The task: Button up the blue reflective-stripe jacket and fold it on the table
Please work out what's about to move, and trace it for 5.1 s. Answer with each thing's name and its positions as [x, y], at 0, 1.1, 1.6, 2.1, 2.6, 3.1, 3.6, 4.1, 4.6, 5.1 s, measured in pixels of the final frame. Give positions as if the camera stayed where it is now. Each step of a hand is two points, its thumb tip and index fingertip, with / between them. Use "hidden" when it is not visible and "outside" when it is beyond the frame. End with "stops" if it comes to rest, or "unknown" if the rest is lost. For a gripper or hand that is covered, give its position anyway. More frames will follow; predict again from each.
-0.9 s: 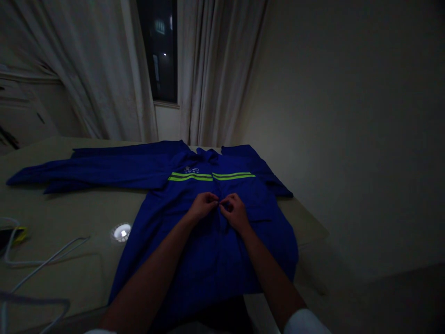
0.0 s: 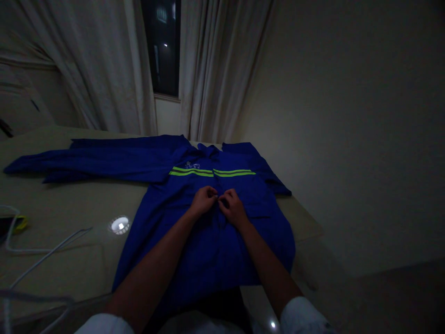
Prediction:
left hand: [215, 198]/[216, 194] [217, 201]/[225, 197] [215, 200]/[221, 199] [213, 201]/[219, 200] [214, 198]/[217, 199] [212, 199]/[217, 199] [212, 199]/[217, 200] [213, 201]/[215, 203] [220, 206]/[216, 201] [216, 202]/[217, 203]

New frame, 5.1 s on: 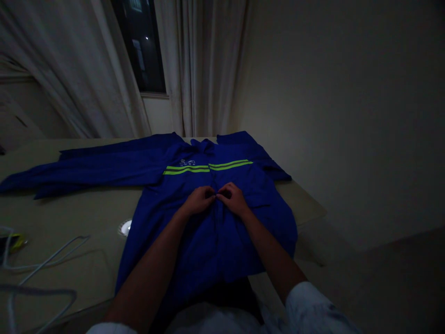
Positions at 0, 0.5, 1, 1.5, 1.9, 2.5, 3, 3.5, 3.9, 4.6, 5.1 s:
left hand: [214, 196]/[215, 197] [209, 197]/[215, 196] [211, 197]/[215, 197] [213, 194]/[217, 194] [213, 193]/[217, 192] [212, 193]/[217, 193] [214, 194]/[218, 192] [216, 191]/[218, 193] [215, 191]/[215, 193] [215, 186]/[213, 192] [212, 191]/[213, 191]
right hand: [217, 195]/[218, 194] [218, 195]/[218, 193] [221, 192]/[220, 192] [221, 190]/[221, 189] [221, 192]/[220, 191] [221, 193]/[219, 193] [219, 193]/[220, 193] [220, 192]/[220, 193] [220, 195]/[217, 193] [217, 192]/[219, 190] [217, 206]/[218, 195]

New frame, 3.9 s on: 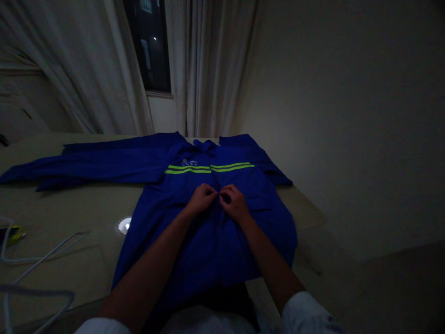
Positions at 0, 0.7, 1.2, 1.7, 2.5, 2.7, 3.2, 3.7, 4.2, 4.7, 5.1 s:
left hand: [215, 193]/[215, 195] [216, 188]/[213, 194] [212, 193]/[213, 192] [214, 221]/[218, 214] [221, 228]/[226, 229] [221, 228]/[225, 228] [222, 223]/[224, 226] [222, 228]/[228, 224] [223, 225]/[226, 226] stops
right hand: [220, 197]/[218, 195] [218, 194]/[220, 192] [217, 208]/[218, 197] [236, 231]/[231, 217] [236, 230]/[234, 229] [234, 228]/[231, 227] [231, 226]/[229, 224] [235, 222]/[232, 221] [231, 227]/[230, 224] [233, 223]/[229, 227] [229, 226]/[226, 224]

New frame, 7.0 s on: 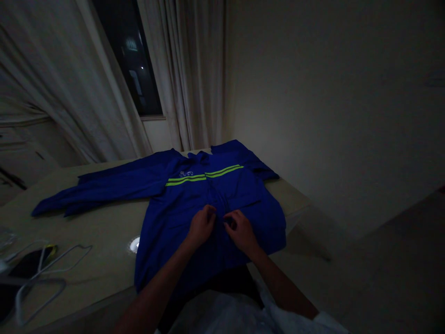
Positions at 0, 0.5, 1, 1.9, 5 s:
left hand: [214, 215]/[216, 211] [213, 234]/[222, 234] [213, 204]/[216, 202] [195, 153]/[190, 153] [157, 162]/[152, 165]
right hand: [226, 224]/[224, 218] [222, 235]/[218, 228] [252, 196]/[249, 188] [261, 184]/[264, 178] [273, 177]/[276, 175]

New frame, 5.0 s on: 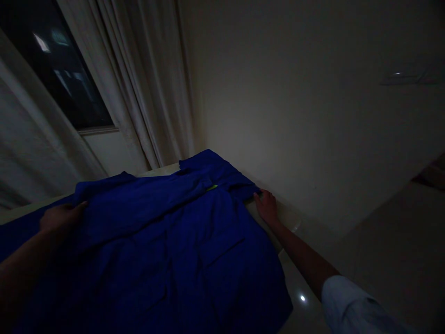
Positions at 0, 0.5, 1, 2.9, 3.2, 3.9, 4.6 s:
blue reflective-stripe jacket: [174, 250] [186, 250] [184, 242] [157, 250] [137, 264] [113, 257] [138, 271]
left hand: [88, 203]/[81, 207] [126, 218]/[115, 212] [119, 216]/[113, 212] unknown
right hand: [255, 193]/[258, 190] [249, 180]/[248, 180] [222, 167]/[220, 157] [220, 212]/[225, 201] [231, 246]/[237, 220] [222, 153]/[224, 156] [231, 232]/[229, 222]

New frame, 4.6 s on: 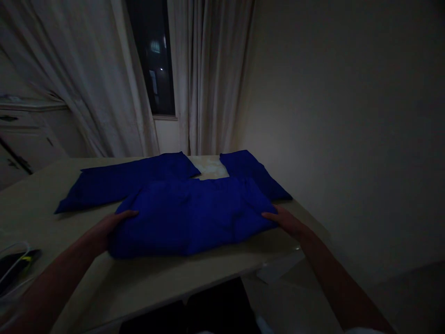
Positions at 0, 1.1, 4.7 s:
blue reflective-stripe jacket: [196, 215] [274, 176] [261, 168]
plain blue work garment: [125, 181] [125, 181] [210, 230]
left hand: [136, 214]/[136, 220] [230, 216]/[227, 215] [169, 220]/[166, 207]

